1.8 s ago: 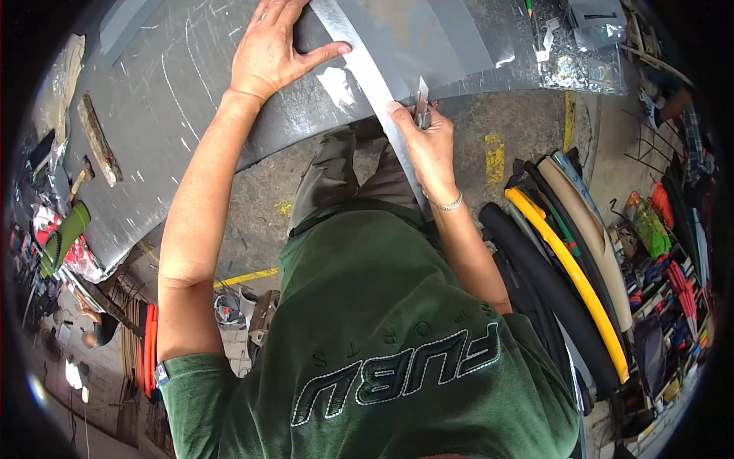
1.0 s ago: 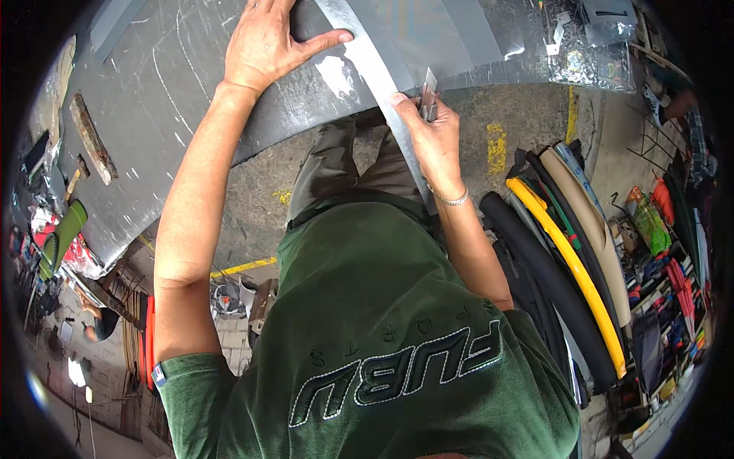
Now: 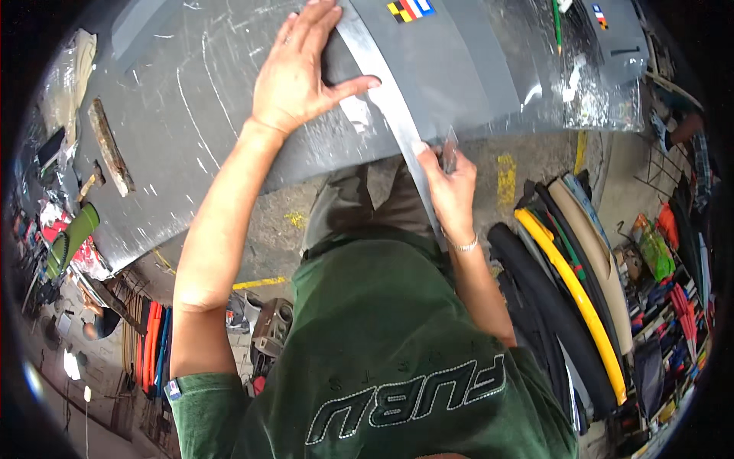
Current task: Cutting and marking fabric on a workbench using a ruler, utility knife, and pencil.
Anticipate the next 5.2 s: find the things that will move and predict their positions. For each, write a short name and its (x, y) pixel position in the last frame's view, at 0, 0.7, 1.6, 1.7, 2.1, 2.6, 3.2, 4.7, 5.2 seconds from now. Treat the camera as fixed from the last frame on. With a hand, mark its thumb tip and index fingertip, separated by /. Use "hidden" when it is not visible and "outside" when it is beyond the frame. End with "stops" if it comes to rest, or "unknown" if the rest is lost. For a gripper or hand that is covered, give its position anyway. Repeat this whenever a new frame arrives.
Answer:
long steel ruler: (388, 98) (378, 82) (384, 96) (381, 96) (383, 98) (385, 98) (385, 99) (379, 79) (377, 78)
utility knife with red grip: (448, 154) (454, 171) (449, 163) (447, 161) (449, 155) (450, 155) (450, 155) (453, 166) (451, 168)
left hand: (373, 80)/(341, 9) (380, 95)/(338, 19) (364, 112)/(328, 3) (372, 100)/outside (365, 88)/(332, 13) (368, 87)/(331, 14) (366, 86)/(334, 12) (380, 93)/(339, 16) (379, 96)/(341, 17)
right hand: (423, 146)/(428, 157) (425, 159)/(434, 177) (417, 152)/(424, 167) (417, 151)/(423, 165) (419, 147)/(423, 160) unknown

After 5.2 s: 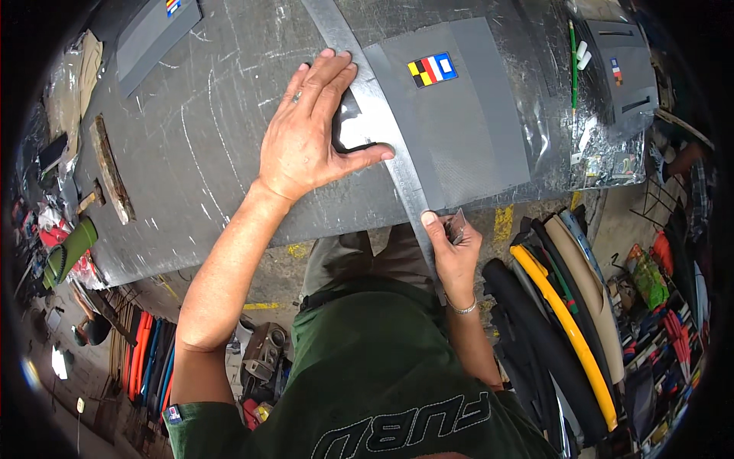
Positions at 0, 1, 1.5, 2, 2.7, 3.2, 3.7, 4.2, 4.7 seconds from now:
long steel ruler: (390, 135) (389, 136) (391, 137) (399, 158) (406, 166) stops
utility knife with red grip: (455, 228) (455, 228) (456, 226) (450, 203) (449, 190) stops
left hand: (391, 157)/(358, 68) (393, 158)/(359, 69) (393, 155)/(358, 68) (385, 143)/(354, 60) (389, 152)/(348, 50) (382, 149)/(343, 53) (385, 153)/(350, 54) (376, 143)/(347, 55) (380, 152)/(344, 58)
right hand: (430, 216)/(434, 229) (430, 216)/(434, 229) (430, 213)/(436, 230) (427, 200)/(429, 208) (428, 192)/(428, 196) (427, 193)/(425, 196) (428, 193)/(427, 200) (427, 195)/(425, 197) (427, 194)/(426, 193)

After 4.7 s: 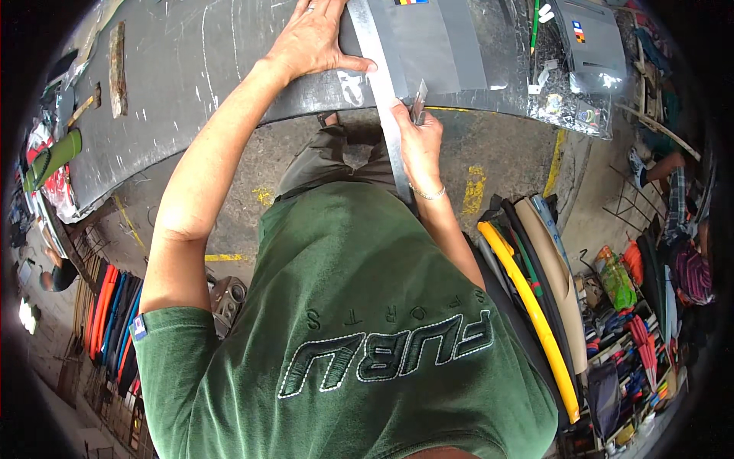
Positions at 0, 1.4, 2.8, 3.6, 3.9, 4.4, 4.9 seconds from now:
utility knife with red grip: (419, 106) (419, 109) (384, 25) (383, 24) (383, 27) (402, 80) (412, 104)
right hand: (397, 102)/(397, 106) (396, 107)/(397, 112) (398, 41)/(394, 7) (399, 37)/(393, 5) (401, 43)/(398, 9) (413, 96)/(406, 55) (424, 125)/(425, 86)

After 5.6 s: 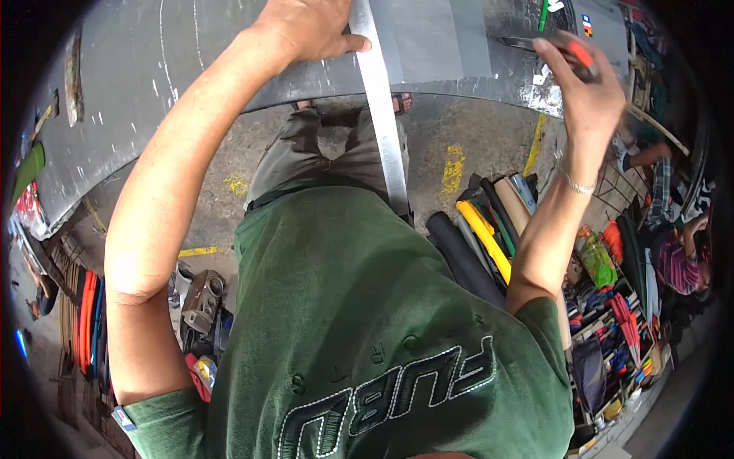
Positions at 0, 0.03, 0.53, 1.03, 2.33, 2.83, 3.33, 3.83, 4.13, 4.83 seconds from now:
long steel ruler: (372, 62) (371, 62) (364, 61) hidden hidden (372, 65) (370, 65) (373, 51) (369, 41) (351, 37)
utility knife with red grip: (556, 48) (548, 39) (391, 20) (384, 35) (382, 39) (383, 40) (378, 30) hidden (481, 129) (397, 135)
right hand: (550, 49)/(567, 38) (544, 37)/(560, 28) outside outside outside outside outside unknown

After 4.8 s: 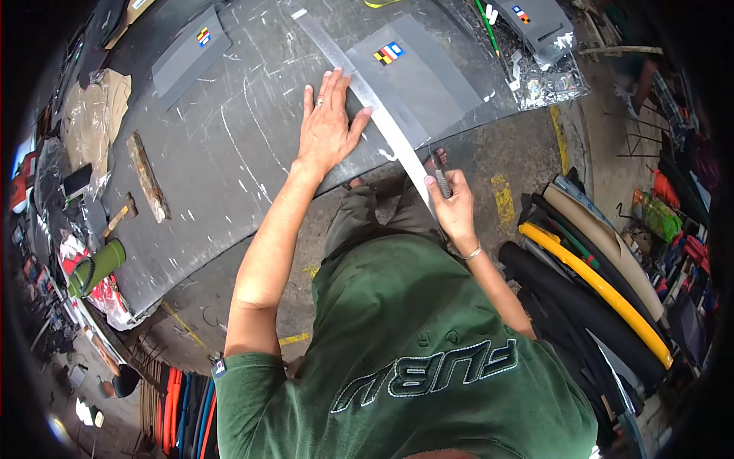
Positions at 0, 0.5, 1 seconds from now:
long steel ruler: (381, 117) (441, 81) (413, 93)
utility knife with red grip: (442, 180) (489, 159) (461, 161)
gray fabric panel with flag patch: (411, 83) (391, 105) (367, 89)
left hand: (377, 116)/(350, 78) (386, 132)/(382, 94) (380, 112)/(359, 78)
right hand: (435, 178)/(446, 183) (474, 149)/(480, 162) (446, 155)/(449, 164)

